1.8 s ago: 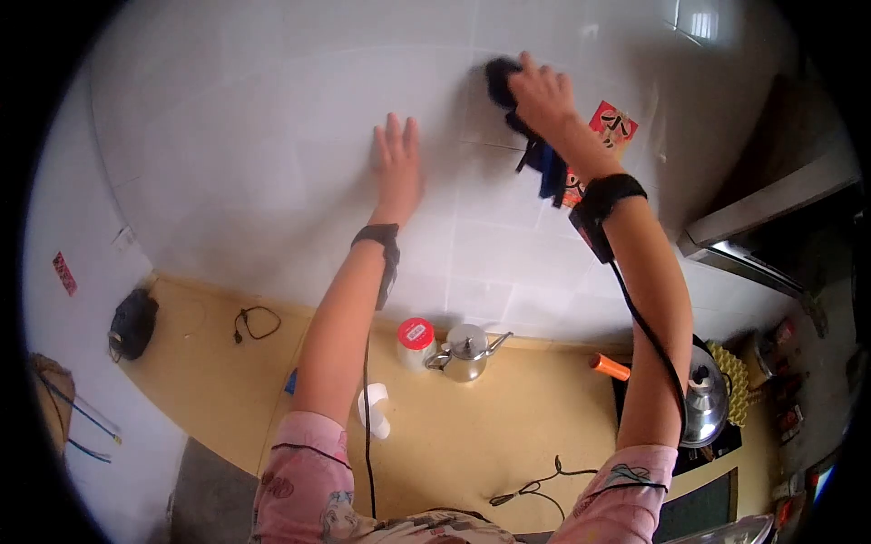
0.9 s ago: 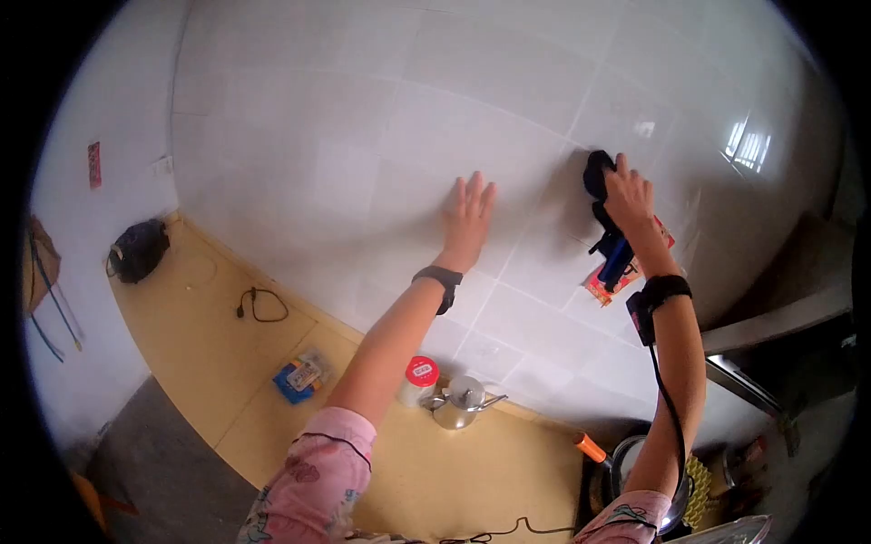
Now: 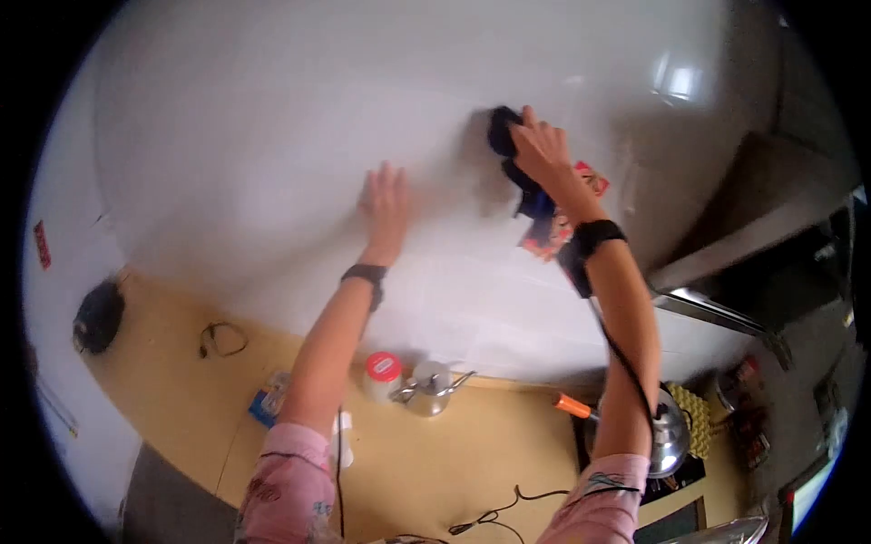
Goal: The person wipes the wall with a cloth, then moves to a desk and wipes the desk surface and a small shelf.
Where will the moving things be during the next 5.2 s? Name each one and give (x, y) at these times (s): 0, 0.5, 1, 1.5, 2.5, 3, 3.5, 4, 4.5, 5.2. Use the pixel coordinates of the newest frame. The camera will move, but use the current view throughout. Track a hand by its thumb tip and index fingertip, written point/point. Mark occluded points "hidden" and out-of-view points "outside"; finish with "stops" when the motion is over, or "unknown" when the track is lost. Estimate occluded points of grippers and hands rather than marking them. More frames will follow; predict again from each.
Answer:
dark blue cloth: (517, 163) (511, 160) (470, 210) (441, 248) (414, 348) (460, 335) (411, 454) (385, 497) (268, 528) (369, 275)
left hand: (395, 209)/(402, 169) (400, 219)/(403, 170) (397, 210)/(403, 171) (406, 222)/(403, 174) (402, 221)/(392, 177) (461, 343)/(445, 319) (408, 446)/(398, 423) (375, 494)/(367, 477) (234, 514)/(250, 499) (356, 205)/(387, 186)
right hand: (523, 137)/(519, 131) (520, 134)/(516, 126) (477, 187)/(474, 176) (452, 244)/(446, 234) (420, 352)/(427, 318) (441, 347)/(460, 324) (483, 488)/(482, 460) outside/(483, 527) (513, 538)/(511, 516) (569, 528)/(575, 508)

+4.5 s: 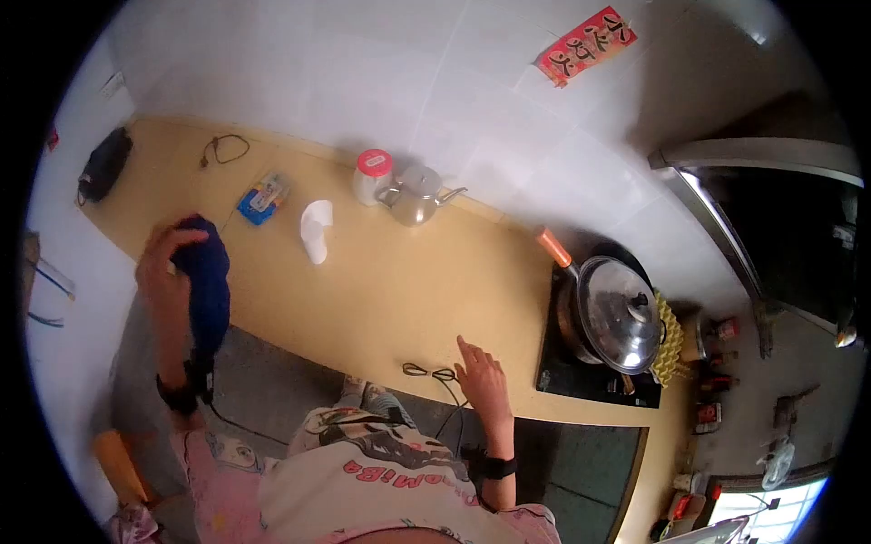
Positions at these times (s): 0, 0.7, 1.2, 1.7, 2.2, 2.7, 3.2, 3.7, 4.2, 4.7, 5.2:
dark blue cloth: (205, 276) (371, 35) (447, 41) (450, 59) (448, 51) (479, 29) (443, 38) (477, 12) (491, 26) (491, 50) (514, 62)
left hand: (178, 261)/(195, 237) outside outside outside outside (488, 4)/(497, 1) (443, 26)/(455, 21) (443, 5)/outside (388, 21)/outside (391, 20)/outside (390, 21)/(410, 6)
right hand: (457, 367)/(461, 339) (516, 376)/(528, 355) (463, 453)/(482, 443) (561, 407)/(580, 385) (524, 187)/(532, 201) (508, 64)/(514, 64) (447, 39)/(470, 20) (507, 12)/outside (525, 29)/(527, 10) (512, 59)/(509, 36) (542, 70)/(553, 53)

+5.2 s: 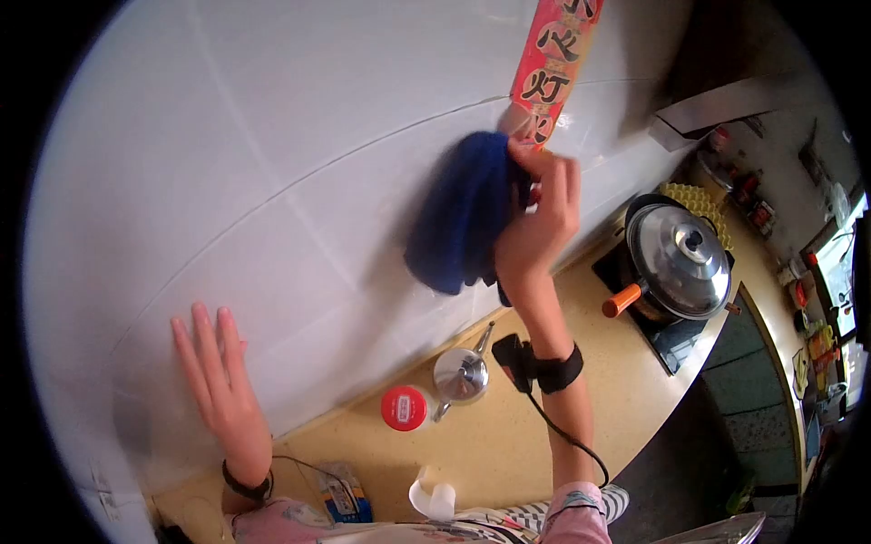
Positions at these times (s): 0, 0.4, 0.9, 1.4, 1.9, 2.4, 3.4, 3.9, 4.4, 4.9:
dark blue cloth: (467, 211) (471, 204) (481, 155) (468, 184) (283, 250) (302, 258) (314, 300) (307, 302) (309, 310) (345, 297)
left hand: (233, 343)/(221, 305) (260, 346)/(234, 299) (274, 355)/(256, 298) (285, 355)/(263, 300) (261, 344)/(247, 332) (341, 332)/(341, 313) (269, 366)/(207, 332) (279, 357)/(216, 327) (285, 365)/(222, 330) (273, 361)/(224, 331)
right hand: (514, 178)/(518, 141) (516, 151)/(513, 122) (544, 98)/(532, 57) (518, 129)/(518, 100) (381, 147)/(372, 121) (334, 268)/(329, 245) (339, 300)/(317, 258) (335, 294)/(312, 263) (373, 271)/(338, 244) (409, 245)/(383, 206)

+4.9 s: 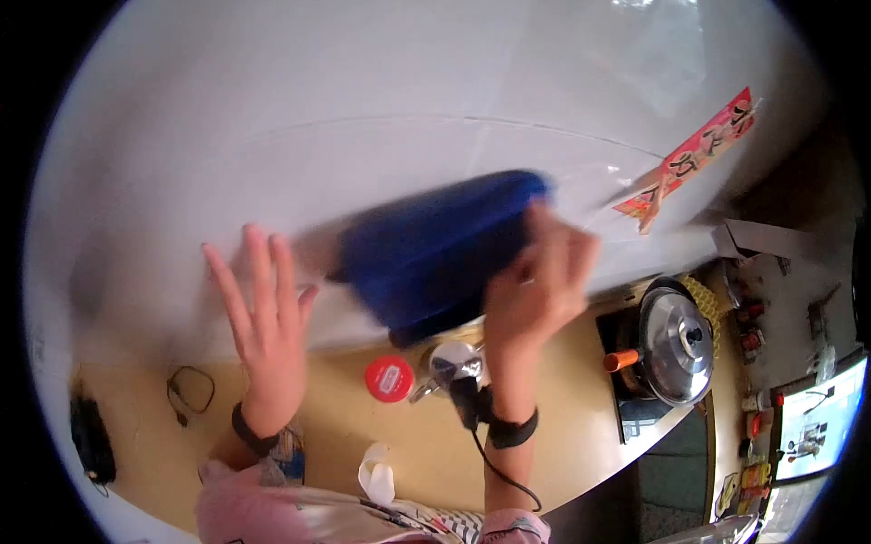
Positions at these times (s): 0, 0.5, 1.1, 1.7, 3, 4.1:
dark blue cloth: (442, 256) (465, 263) (348, 300) (442, 280) (437, 217) (534, 263)
left hand: (302, 285)/(274, 230) (308, 284)/(295, 239) (304, 290)/(315, 262) (325, 283)/(343, 258) (326, 288)/(333, 271) (361, 288)/(362, 251)
right hand: (529, 237)/(535, 191) (524, 230)/(527, 182) (389, 283)/(373, 241) (479, 271)/(487, 228) (480, 211)/(507, 140) (565, 278)/(576, 237)

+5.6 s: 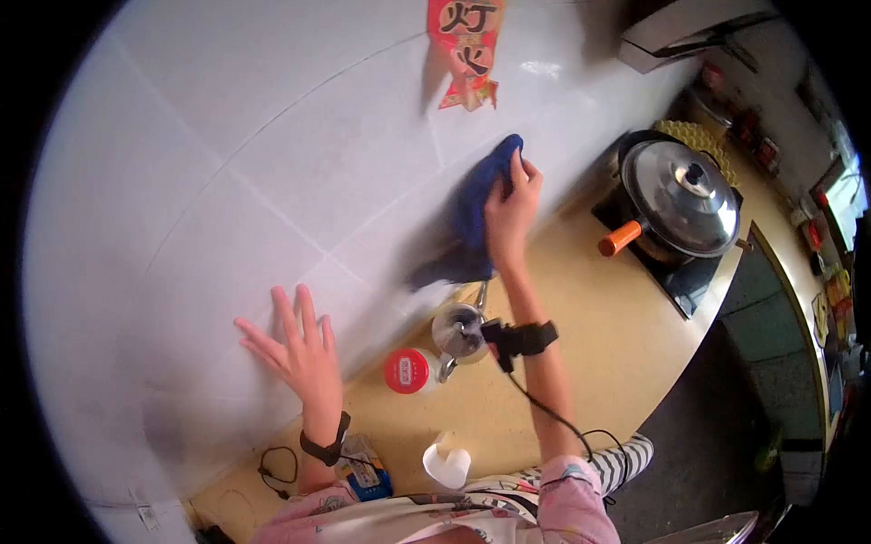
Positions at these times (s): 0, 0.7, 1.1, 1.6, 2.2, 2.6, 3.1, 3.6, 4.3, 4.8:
dark blue cloth: (476, 218) (462, 229) (479, 217) (455, 234) (468, 236) (444, 232) (432, 211) (452, 225) (421, 241) (435, 241)
left hand: (320, 320)/(302, 285) (331, 313)/(314, 277) (271, 319)/(218, 315) (230, 325)/(180, 325) unknown
right hand: (497, 173)/(515, 144) (487, 196)/(485, 167) (507, 165)/(505, 159) (481, 190)/(485, 159) (450, 220)/(438, 186) (463, 205)/(455, 163) (460, 204)/(443, 172) (479, 190)/(470, 157) (452, 207)/(447, 168) (444, 222)/(438, 185)

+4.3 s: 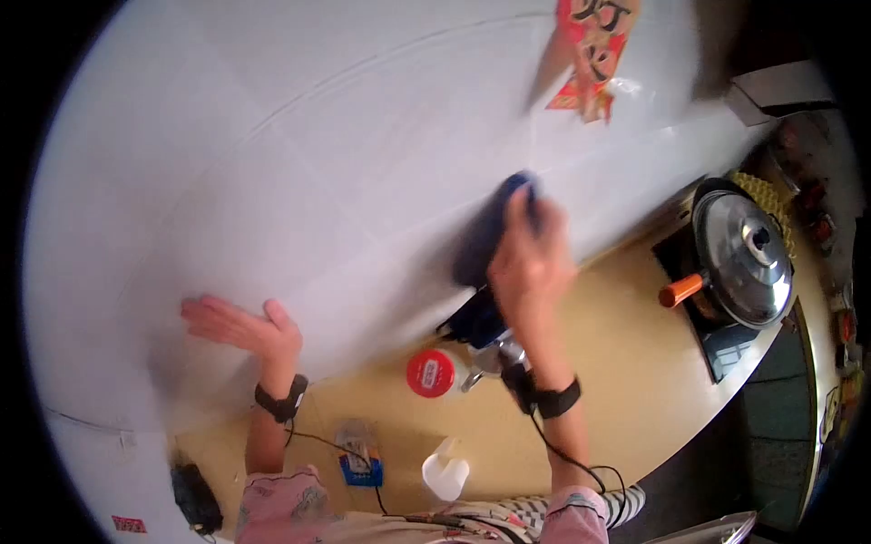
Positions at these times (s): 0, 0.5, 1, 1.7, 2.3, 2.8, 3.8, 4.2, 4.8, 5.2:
dark blue cloth: (487, 252) (503, 255) (533, 236) (520, 241) (404, 319) (349, 337) (388, 346) (191, 285) (278, 353) (305, 363)
left hand: (271, 294)/(201, 292) (273, 293)/(202, 291) (274, 293)/(206, 287) (329, 301)/(293, 285) (349, 324)/(287, 325) (349, 326)/(299, 305) (351, 320)/(299, 284) (356, 304)/(310, 259) (473, 415)/(474, 370) (326, 458)/(314, 438)
right hand: (530, 222)/(537, 177) (518, 236)/(521, 193) (561, 193)/(566, 154) (469, 226)/(465, 175) (350, 315)/(324, 289) (356, 317)/(323, 291) (394, 312)/(364, 282) (193, 233)/(121, 245) (241, 373)/(234, 367) (312, 372)/(296, 364)

